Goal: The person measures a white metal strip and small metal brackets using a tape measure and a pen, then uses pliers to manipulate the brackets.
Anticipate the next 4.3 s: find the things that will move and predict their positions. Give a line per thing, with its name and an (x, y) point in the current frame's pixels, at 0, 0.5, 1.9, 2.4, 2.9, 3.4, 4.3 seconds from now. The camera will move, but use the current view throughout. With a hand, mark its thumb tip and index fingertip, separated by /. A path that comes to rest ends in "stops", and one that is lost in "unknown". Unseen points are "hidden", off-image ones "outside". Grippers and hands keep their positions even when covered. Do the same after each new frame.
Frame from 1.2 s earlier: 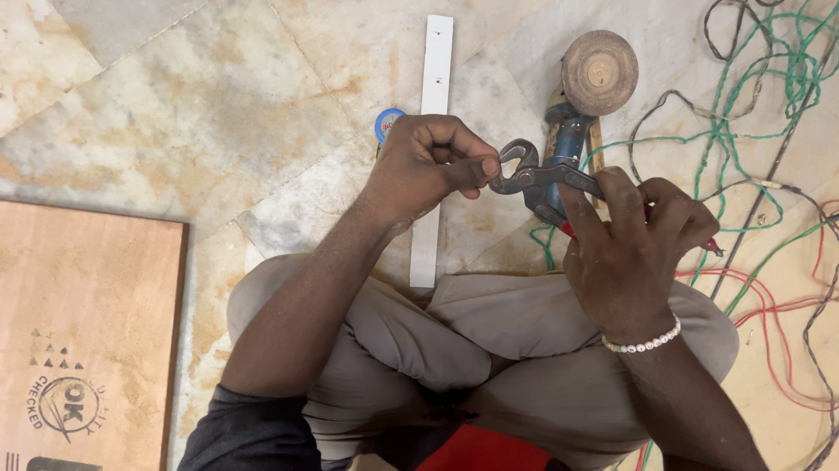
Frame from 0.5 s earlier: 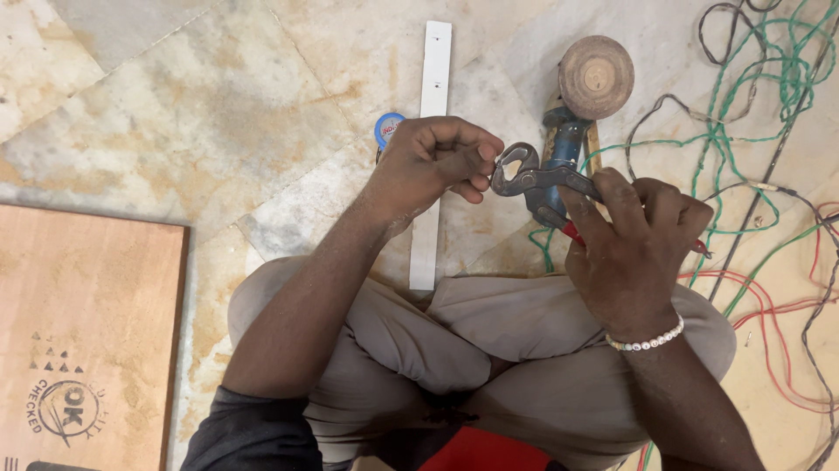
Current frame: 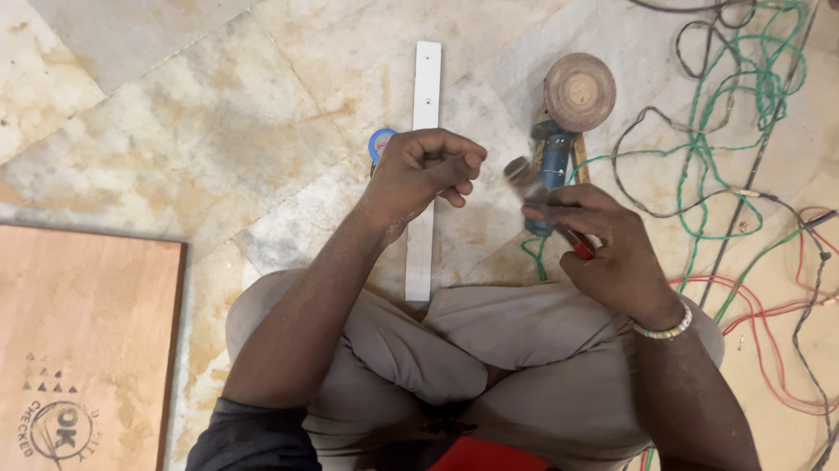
red-handled pincer pliers: (547, 204) (549, 219) (459, 178) (683, 98) (688, 133) (651, 138) (619, 150)
blue angle grinder with sanding disc: (562, 133) (562, 133) (562, 133) (562, 133) (564, 131) (496, 142) (498, 142)
left hand: (474, 162)/(480, 158) (514, 229)/(528, 178) (506, 160)/(489, 179) (513, 185)/(486, 157) (557, 168)/(531, 125) (507, 168)/(470, 138) (515, 157)/(474, 129)
right hand: (568, 254)/(558, 222) (544, 275)/(557, 254) (455, 271)/(485, 204) (680, 191)/(709, 158) (673, 215)/(701, 192) (656, 212)/(676, 188) (634, 216)/(649, 189)

